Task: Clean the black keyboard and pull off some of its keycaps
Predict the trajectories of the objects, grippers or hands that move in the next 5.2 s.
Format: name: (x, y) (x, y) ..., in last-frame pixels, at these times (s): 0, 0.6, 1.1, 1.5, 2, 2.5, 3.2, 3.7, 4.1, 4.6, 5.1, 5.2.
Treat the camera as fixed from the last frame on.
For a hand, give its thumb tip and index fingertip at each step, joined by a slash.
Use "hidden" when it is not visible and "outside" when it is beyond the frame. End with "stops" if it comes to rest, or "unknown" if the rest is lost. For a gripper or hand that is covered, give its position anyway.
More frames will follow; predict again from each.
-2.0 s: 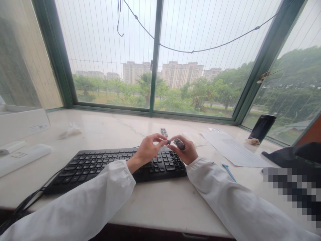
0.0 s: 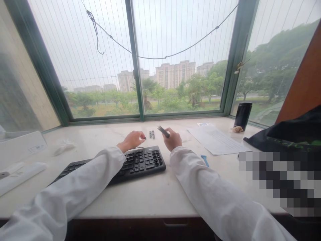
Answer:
black keyboard: (110, 169) (110, 169) (110, 169) (110, 169) (110, 169) (111, 171) (107, 173) stops
left hand: (145, 140)/(145, 139) (150, 139)/(151, 139) (150, 139)/(151, 138) (148, 136)/(150, 136) (149, 147)/(148, 151) (148, 152)/(152, 152) (151, 156)/(152, 155) stops
right hand: (164, 134)/(164, 134) (163, 135)/(163, 135) (163, 136)/(163, 135) (163, 135)/(163, 135) (163, 132)/(163, 137) (154, 133)/(157, 142) (153, 132)/(157, 141) (153, 133)/(156, 142) (155, 132)/(158, 142) (157, 132)/(160, 142) (154, 133)/(157, 142) (154, 133)/(157, 141)

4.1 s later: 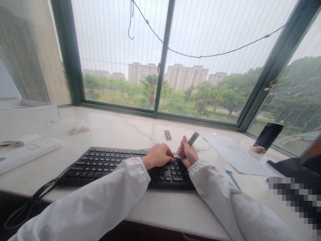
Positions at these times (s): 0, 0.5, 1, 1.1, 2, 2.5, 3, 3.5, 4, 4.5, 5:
dark gray keyboard brush with keycap puller: (192, 141) (192, 141) (191, 141) (191, 140) (183, 136) (182, 140) (182, 139) (182, 141) (181, 141) (185, 144) (189, 137)
right hand: (182, 134)/(183, 144) (184, 134)/(184, 145) (181, 134)/(182, 144) (181, 134)/(182, 144) (175, 133)/(176, 143) (172, 137)/(175, 148) (173, 137)/(175, 148) (172, 139)/(174, 148) (172, 139)/(173, 149) (174, 139)/(175, 150) (179, 134)/(181, 144)

